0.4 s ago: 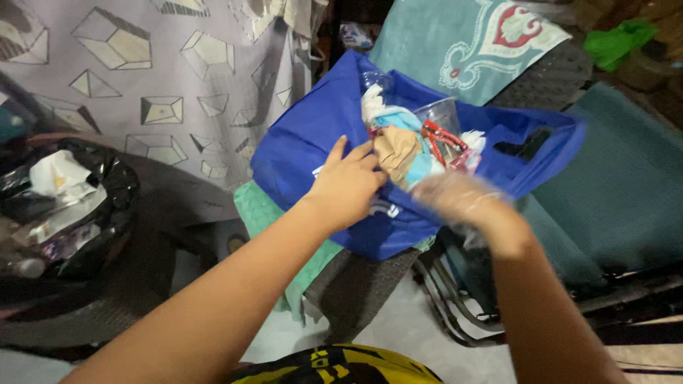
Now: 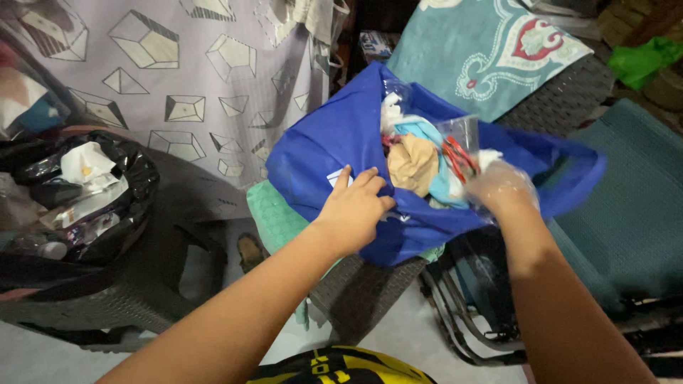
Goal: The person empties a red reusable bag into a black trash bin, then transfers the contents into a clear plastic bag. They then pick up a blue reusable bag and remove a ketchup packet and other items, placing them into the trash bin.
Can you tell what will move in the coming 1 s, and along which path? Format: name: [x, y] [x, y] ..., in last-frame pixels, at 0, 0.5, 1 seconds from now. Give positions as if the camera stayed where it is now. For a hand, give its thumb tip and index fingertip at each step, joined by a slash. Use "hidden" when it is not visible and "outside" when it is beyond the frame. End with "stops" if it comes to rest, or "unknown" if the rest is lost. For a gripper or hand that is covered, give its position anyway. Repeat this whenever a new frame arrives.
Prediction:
red ketchup packet: [459, 159] [458, 153] [449, 142]
right hand: [465, 188]/[481, 183] [459, 175]/[470, 172] [462, 154]/[471, 153]

